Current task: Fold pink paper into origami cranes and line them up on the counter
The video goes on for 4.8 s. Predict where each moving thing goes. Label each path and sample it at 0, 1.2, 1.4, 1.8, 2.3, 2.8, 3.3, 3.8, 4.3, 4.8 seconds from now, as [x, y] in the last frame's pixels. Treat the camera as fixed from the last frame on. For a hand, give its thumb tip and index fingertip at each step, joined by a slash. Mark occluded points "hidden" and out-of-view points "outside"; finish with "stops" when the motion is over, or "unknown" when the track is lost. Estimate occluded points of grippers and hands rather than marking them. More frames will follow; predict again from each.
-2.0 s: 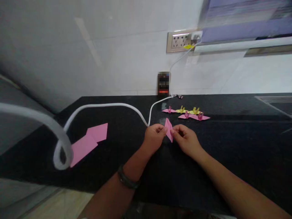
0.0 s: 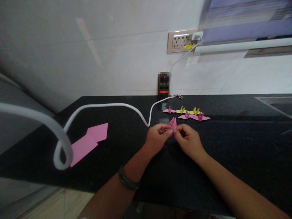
right hand: [175, 132]/[176, 134] [176, 131]/[174, 133] [176, 131]/[175, 133] [176, 131]/[175, 134] [174, 133]/[173, 135] [173, 134]/[172, 136] [174, 134]/[173, 137] [173, 134]/[172, 136] stops

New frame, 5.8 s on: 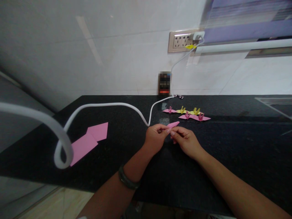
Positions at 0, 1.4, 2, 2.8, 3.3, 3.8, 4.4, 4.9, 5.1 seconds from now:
partly folded pink paper crane: [172, 126] [174, 129] [173, 131] stops
left hand: [170, 130]/[170, 129] [172, 131]/[171, 131] [170, 132]/[170, 133] [170, 133]/[169, 134] [169, 133]/[169, 136] [171, 132]/[169, 135] [171, 133]/[169, 138] [171, 133]/[170, 135] [171, 133]/[170, 135]

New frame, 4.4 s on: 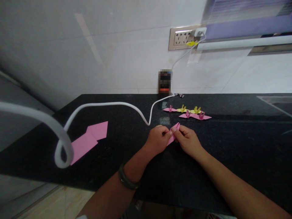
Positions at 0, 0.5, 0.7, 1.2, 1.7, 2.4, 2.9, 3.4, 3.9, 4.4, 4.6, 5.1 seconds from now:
partly folded pink paper crane: [173, 132] [174, 132] [173, 132] [173, 135] [173, 136] [172, 130] [171, 128] stops
left hand: [171, 133]/[169, 138] [171, 132]/[170, 134] [171, 132]/[170, 135] [170, 134]/[169, 138] [170, 135]/[169, 139] [172, 130]/[169, 129] [171, 130]/[168, 129] [171, 130]/[166, 125] [170, 127]/[170, 127] [170, 127]/[168, 128] [171, 129]/[169, 128] [172, 130]/[171, 129]
right hand: [174, 130]/[174, 136] [174, 129]/[174, 136] [174, 130]/[174, 136] [172, 132]/[172, 138] [172, 132]/[173, 138] [175, 129]/[174, 133] [174, 130]/[173, 130] stops

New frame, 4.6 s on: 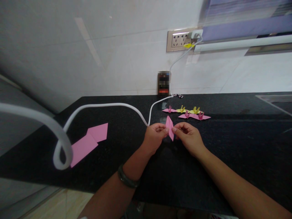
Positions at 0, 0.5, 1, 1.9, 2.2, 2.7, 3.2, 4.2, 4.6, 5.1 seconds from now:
left hand: [170, 129]/[168, 129] [171, 130]/[170, 129] [171, 131]/[171, 133] stops
right hand: [174, 129]/[175, 130] [173, 131]/[174, 130] [175, 132]/[172, 132] [172, 134]/[168, 130] [173, 133]/[168, 131] [173, 134]/[168, 132] [172, 134]/[168, 134] [173, 133]/[170, 134] [173, 134]/[174, 130] [174, 135]/[172, 134]

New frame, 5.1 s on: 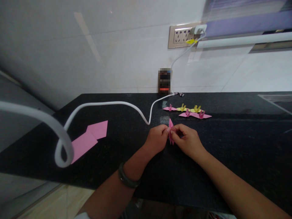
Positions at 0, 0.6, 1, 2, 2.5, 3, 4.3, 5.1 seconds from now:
left hand: [169, 129]/[171, 133] [170, 131]/[170, 133] [168, 129]/[169, 131] [168, 129]/[169, 132] [170, 130]/[170, 133] [169, 129]/[170, 132] [172, 132]/[174, 129] [172, 136]/[170, 138]
right hand: [174, 133]/[172, 132] [174, 133]/[173, 132] [174, 132]/[172, 131] [173, 132]/[171, 131] [175, 132]/[173, 130] [173, 131]/[172, 129] [177, 129]/[175, 124] [173, 131]/[171, 127]

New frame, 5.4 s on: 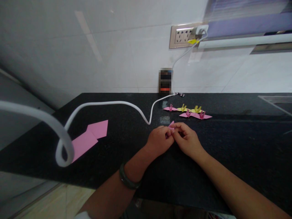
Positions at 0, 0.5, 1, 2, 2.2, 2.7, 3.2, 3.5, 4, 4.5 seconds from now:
left hand: [172, 135]/[169, 138] [172, 135]/[170, 139] [173, 137]/[169, 140] [171, 129]/[169, 133] [172, 129]/[169, 133] [172, 129]/[169, 131] [172, 129]/[170, 132] [171, 129]/[168, 128] stops

